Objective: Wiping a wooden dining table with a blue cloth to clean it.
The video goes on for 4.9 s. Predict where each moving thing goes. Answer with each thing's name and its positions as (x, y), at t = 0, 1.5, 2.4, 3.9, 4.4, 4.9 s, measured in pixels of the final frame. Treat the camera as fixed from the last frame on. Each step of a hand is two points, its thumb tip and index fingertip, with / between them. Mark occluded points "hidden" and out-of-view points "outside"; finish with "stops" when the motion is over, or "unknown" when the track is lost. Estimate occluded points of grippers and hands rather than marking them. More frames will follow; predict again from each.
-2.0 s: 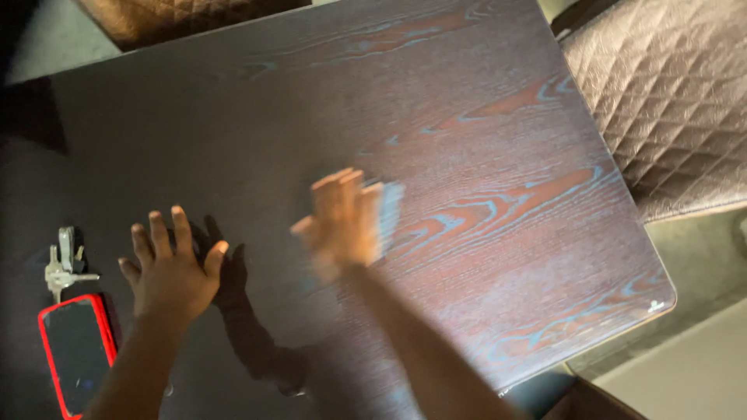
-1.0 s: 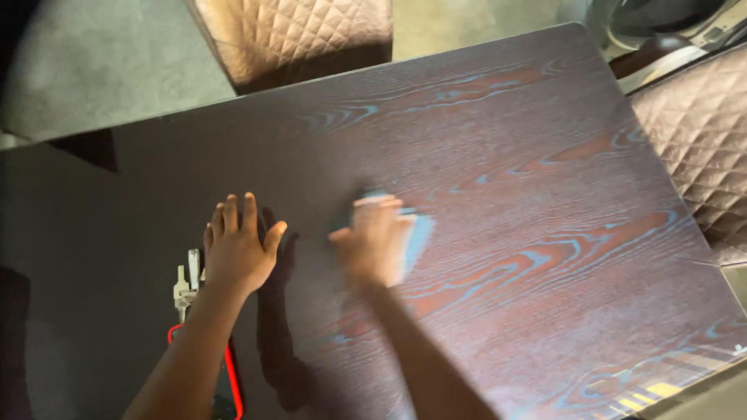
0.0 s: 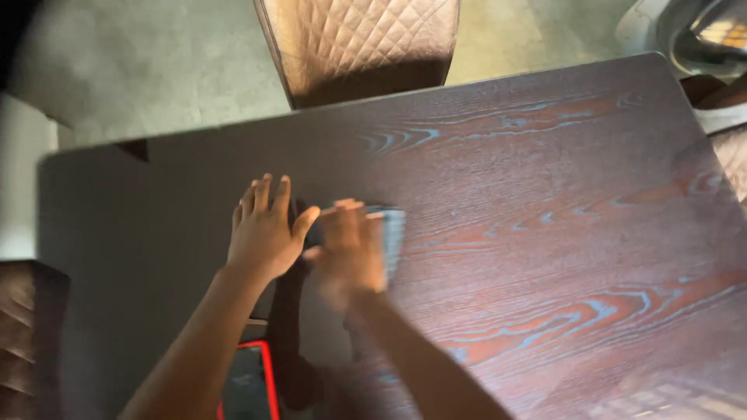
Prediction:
blue cloth: (364, 239) (469, 109) (620, 94) (715, 261) (743, 315) (648, 291)
left hand: (315, 211)/(284, 178) (500, 125)/(480, 92) (579, 154)/(540, 113) (578, 227)/(565, 188) (556, 238)/(550, 207) (558, 247)/(545, 210)
right hand: (321, 246)/(339, 208) (442, 132)/(443, 99) (593, 89)/(615, 66) (674, 237)/(714, 234) (695, 295)/(738, 290) (619, 294)/(642, 271)

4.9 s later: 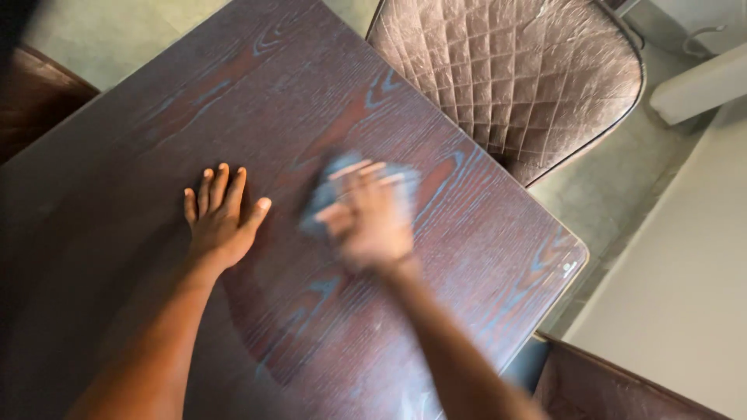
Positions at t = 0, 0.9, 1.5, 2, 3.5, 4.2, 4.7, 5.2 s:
blue cloth: (360, 194) (379, 161) (339, 292) (414, 374) outside hidden outside outside
left hand: (264, 202)/(236, 167) (273, 207)/(228, 165) (269, 316)/(243, 282) outside unknown
right hand: (331, 218)/(345, 175) (359, 192)/(363, 151) (323, 324)/(331, 271) (377, 391)/(400, 354) outside unknown

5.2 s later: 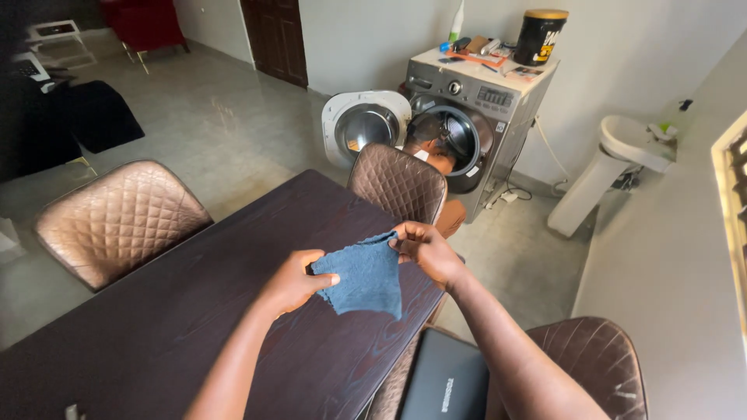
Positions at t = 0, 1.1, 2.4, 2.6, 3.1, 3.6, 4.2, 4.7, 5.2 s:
blue cloth: (364, 278) (348, 290) (317, 371) (317, 375) (309, 274) (302, 301) (274, 319) (283, 341) (329, 350)
left hand: (338, 280)/(335, 273) (319, 272)/(320, 263) (294, 361)/(286, 360) (299, 358)/(293, 357) (289, 290)/(279, 280) (277, 298)/(281, 285) (252, 286)/(252, 275) (262, 309)/(263, 296) (304, 329)/(310, 316)
right hand: (394, 245)/(388, 242) (380, 256)/(385, 255) (337, 341)/(341, 344) (332, 343)/(338, 344) (335, 279)/(338, 270) (332, 299)/(329, 288) (312, 300)/(311, 292) (313, 321)/(310, 314) (351, 322)/(350, 318)

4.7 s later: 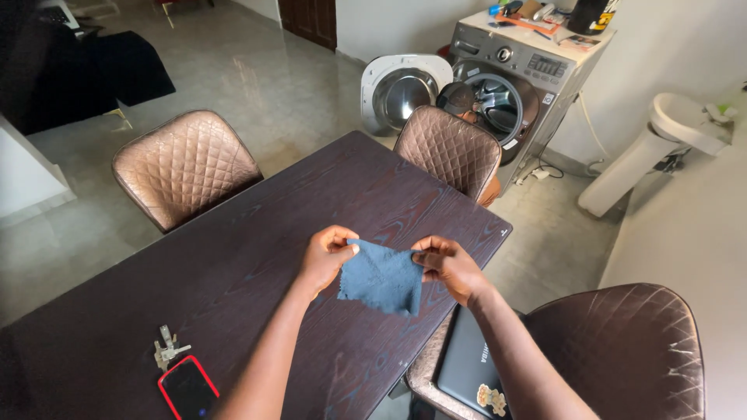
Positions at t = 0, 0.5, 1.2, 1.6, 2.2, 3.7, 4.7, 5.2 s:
blue cloth: (382, 278) (401, 296) (403, 298) (402, 295) (403, 297) (399, 296) (406, 275) (436, 252)
left hand: (357, 251)/(357, 239) (373, 277)/(377, 266) (380, 310)/(374, 309) (376, 310)/(373, 308) (377, 320)/(373, 319) (372, 291)/(370, 287) (393, 270)/(394, 264) (430, 235)/(431, 229)
right hand: (417, 260)/(412, 254) (425, 272)/(423, 268) (422, 296)/(430, 299) (421, 290)/(425, 293) (424, 310)/(429, 313) (428, 302)/(427, 305) (430, 264)/(436, 259) (462, 237)/(462, 237)

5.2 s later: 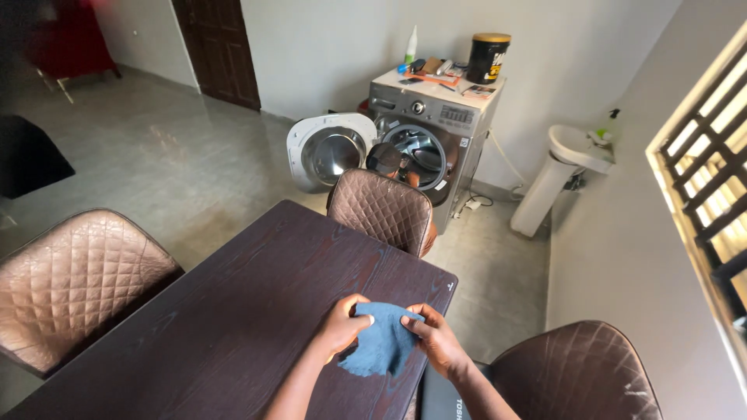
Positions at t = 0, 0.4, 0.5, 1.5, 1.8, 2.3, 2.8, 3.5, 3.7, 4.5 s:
blue cloth: (381, 338) (363, 353) (361, 359) (293, 389) (302, 364) (400, 332) (427, 314) (465, 273) (450, 276) (414, 293)
left hand: (372, 319)/(372, 311) (359, 330)/(361, 321) (348, 334)/(348, 324) (280, 369)/(277, 370) (296, 344)/(306, 347) (415, 361)/(409, 336) (421, 296)/(380, 262) (438, 273)/(434, 273) (431, 269)/(427, 267) (404, 275)/(404, 271)
right hand: (405, 318)/(406, 316) (391, 357)/(390, 346) (382, 360)/(379, 347) (288, 371)/(282, 365) (322, 355)/(314, 342) (420, 330)/(393, 328) (440, 304)/(415, 291) (495, 247)/(468, 246) (479, 249)/(455, 253) (444, 248)/(434, 242)

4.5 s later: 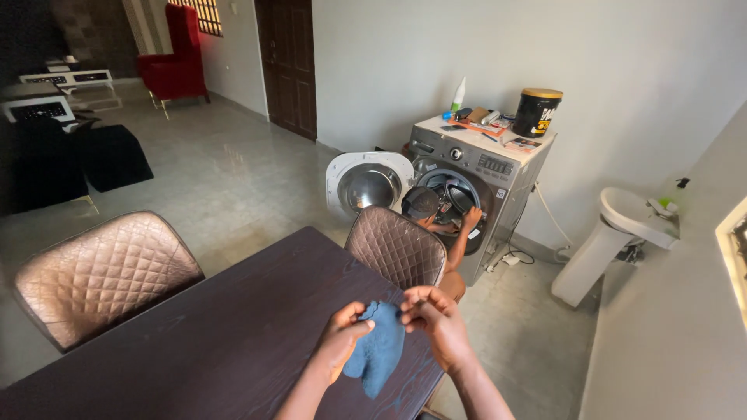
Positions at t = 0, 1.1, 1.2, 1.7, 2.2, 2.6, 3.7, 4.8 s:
blue cloth: (378, 346) (324, 386) (325, 389) (334, 387) (376, 358) (385, 353) (357, 365) (359, 370)
left hand: (373, 324)/(375, 319) (337, 354)/(347, 344) (337, 357)/(346, 350) (342, 351)/(349, 346) (376, 332)/(381, 330) (384, 327)/(388, 326) (347, 356)/(337, 348) (278, 321)/(286, 316)
right hand: (418, 302)/(409, 294) (336, 364)/(345, 354) (338, 367)/(344, 357) (357, 366)/(359, 361) (381, 343)/(393, 335) (403, 333)/(404, 336) (396, 294)/(394, 289) (468, 323)/(470, 325)

